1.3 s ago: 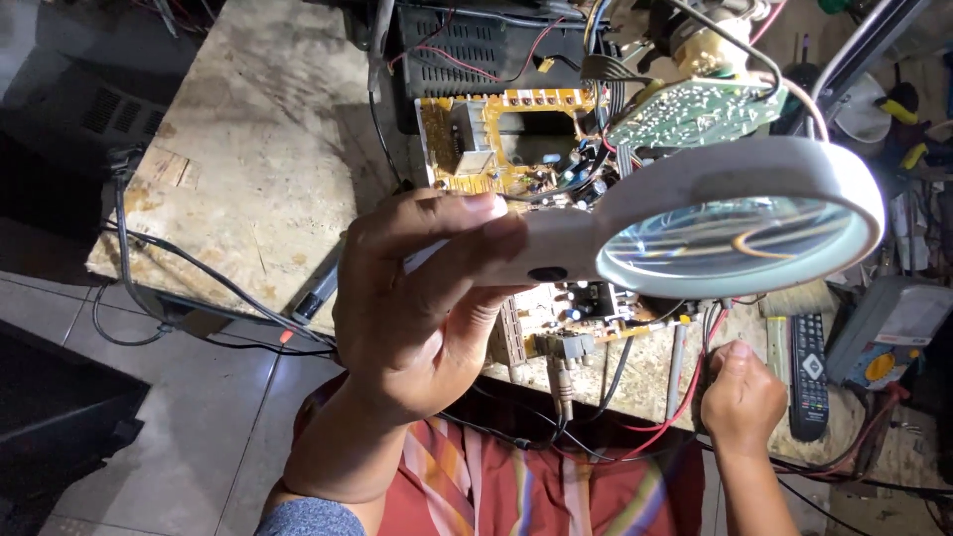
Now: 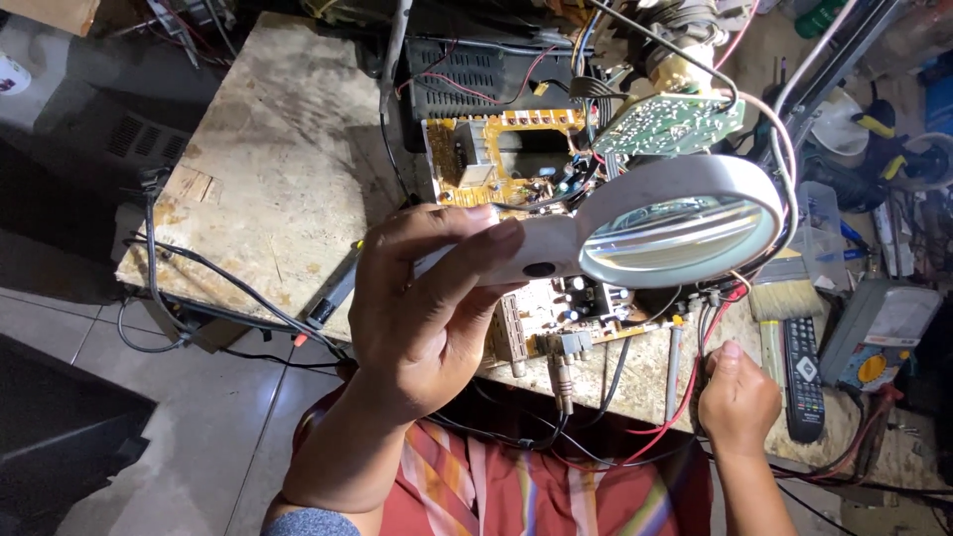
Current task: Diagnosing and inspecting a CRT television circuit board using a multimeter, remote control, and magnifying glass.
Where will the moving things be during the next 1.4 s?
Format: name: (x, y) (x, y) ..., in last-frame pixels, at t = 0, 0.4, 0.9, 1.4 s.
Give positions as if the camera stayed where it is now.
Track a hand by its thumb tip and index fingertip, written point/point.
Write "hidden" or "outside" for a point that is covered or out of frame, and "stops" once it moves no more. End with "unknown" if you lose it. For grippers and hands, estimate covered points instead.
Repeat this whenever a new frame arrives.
white magnifying glass: (622, 234) (613, 240) (329, 237) (307, 190)
left hand: (518, 264)/(511, 229) (518, 270)/(511, 235) (318, 305)/(266, 269) (290, 232)/(276, 203)
right hand: (730, 350)/(710, 366) (729, 351)/(715, 359) (716, 331)/(706, 340) (788, 366)/(770, 361)

